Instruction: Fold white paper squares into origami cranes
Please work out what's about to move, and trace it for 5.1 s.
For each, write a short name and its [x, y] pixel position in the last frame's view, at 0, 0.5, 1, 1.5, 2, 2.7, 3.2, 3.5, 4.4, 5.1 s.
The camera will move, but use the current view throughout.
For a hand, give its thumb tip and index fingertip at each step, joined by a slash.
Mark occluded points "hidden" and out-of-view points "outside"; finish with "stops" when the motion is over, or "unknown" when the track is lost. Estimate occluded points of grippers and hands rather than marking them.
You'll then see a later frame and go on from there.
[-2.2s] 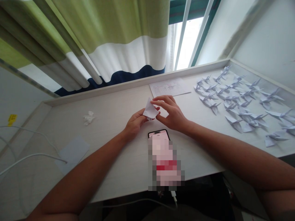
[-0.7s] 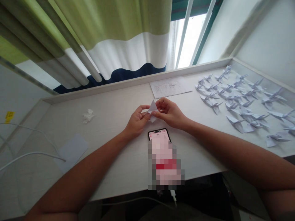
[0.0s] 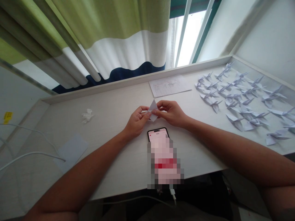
left hand: [153, 112]/[151, 111] [152, 112]/[152, 115] [150, 111]/[151, 116] [147, 112]/[151, 115] [150, 109]/[150, 114] [150, 109]/[150, 112] [150, 114]/[151, 110] [153, 114]/[152, 110] [153, 111]/[149, 106] [150, 113]/[149, 111]
right hand: [151, 113]/[153, 112] [152, 109]/[154, 112] [150, 115]/[153, 114] [151, 115]/[154, 115] [150, 113]/[153, 113] [151, 120]/[149, 114] [153, 115]/[150, 114] [152, 116]/[150, 114] [153, 112]/[150, 106] [154, 112]/[151, 110]

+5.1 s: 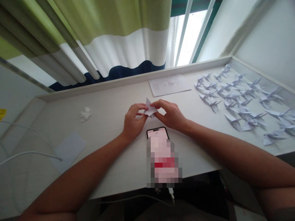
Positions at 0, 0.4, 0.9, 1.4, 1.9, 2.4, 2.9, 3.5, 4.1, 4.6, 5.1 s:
left hand: [150, 112]/[148, 110] [150, 112]/[147, 109] [153, 113]/[149, 111] [151, 110]/[149, 114] [149, 112]/[145, 104] [149, 109]/[143, 106] [153, 114]/[149, 109] [151, 111]/[151, 115] [153, 113]/[151, 106] [151, 108]/[150, 110] [154, 112]/[153, 110]
right hand: [153, 111]/[150, 109] [155, 110]/[152, 105] [153, 113]/[150, 106] [152, 112]/[150, 106] [150, 114]/[147, 109] [150, 113]/[149, 113] [152, 114]/[148, 111] [152, 111]/[149, 109] [152, 106]/[148, 107] [154, 101]/[153, 103] [156, 102]/[154, 102]

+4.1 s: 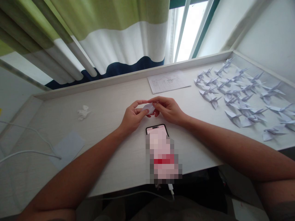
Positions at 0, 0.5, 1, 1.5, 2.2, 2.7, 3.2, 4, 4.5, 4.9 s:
partly folded white origami paper: [149, 109] [151, 107] [152, 106] [153, 109] [154, 105] stops
left hand: [152, 110]/[150, 103] [149, 105]/[148, 107] [152, 109]/[152, 107] [154, 108]/[156, 115] [156, 111]/[155, 114] [154, 109]/[156, 119] [155, 112]/[153, 123] [159, 113]/[157, 121] [157, 110]/[155, 121] [156, 109]/[155, 120]
right hand: [151, 103]/[147, 104] [152, 98]/[151, 101] [155, 99]/[153, 99] [156, 100]/[153, 99] [149, 102]/[152, 108] [149, 103]/[156, 113] [148, 104]/[155, 113] [145, 107]/[150, 112] [145, 104]/[150, 110] [151, 99]/[153, 110]

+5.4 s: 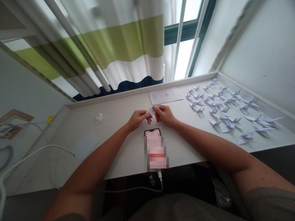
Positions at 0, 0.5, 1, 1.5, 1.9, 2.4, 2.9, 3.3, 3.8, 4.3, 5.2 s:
left hand: [153, 113]/[151, 121] [152, 109]/[154, 110] [154, 110]/[154, 109] [152, 108]/[154, 111] [153, 109]/[154, 112] [155, 112]/[154, 110] [153, 110]/[153, 111] [153, 109]/[153, 111] [152, 108]/[152, 111] [152, 110]/[153, 110] [152, 116]/[154, 117]
right hand: [152, 106]/[155, 115] [153, 106]/[154, 108] [151, 110]/[153, 104] [151, 113]/[155, 102] [151, 112]/[154, 102] [152, 110]/[154, 106] [151, 111]/[152, 109] [152, 110]/[150, 108] [154, 110]/[150, 108] [153, 111]/[153, 111] [157, 116]/[154, 116]

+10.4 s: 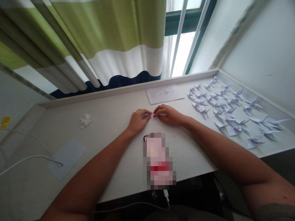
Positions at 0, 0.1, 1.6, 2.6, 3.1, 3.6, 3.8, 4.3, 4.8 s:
left hand: [149, 117]/[151, 115] [145, 114]/[148, 111] [154, 123]/[155, 123] [152, 119]/[153, 122] [153, 118]/[153, 119] [153, 118]/[152, 118] [152, 117]/[152, 117] [152, 117]/[152, 117] [149, 116]/[152, 115]
right hand: [159, 117]/[154, 119] [157, 119]/[154, 120] [154, 123]/[154, 123] [155, 118]/[156, 121] [155, 117]/[157, 119] stops

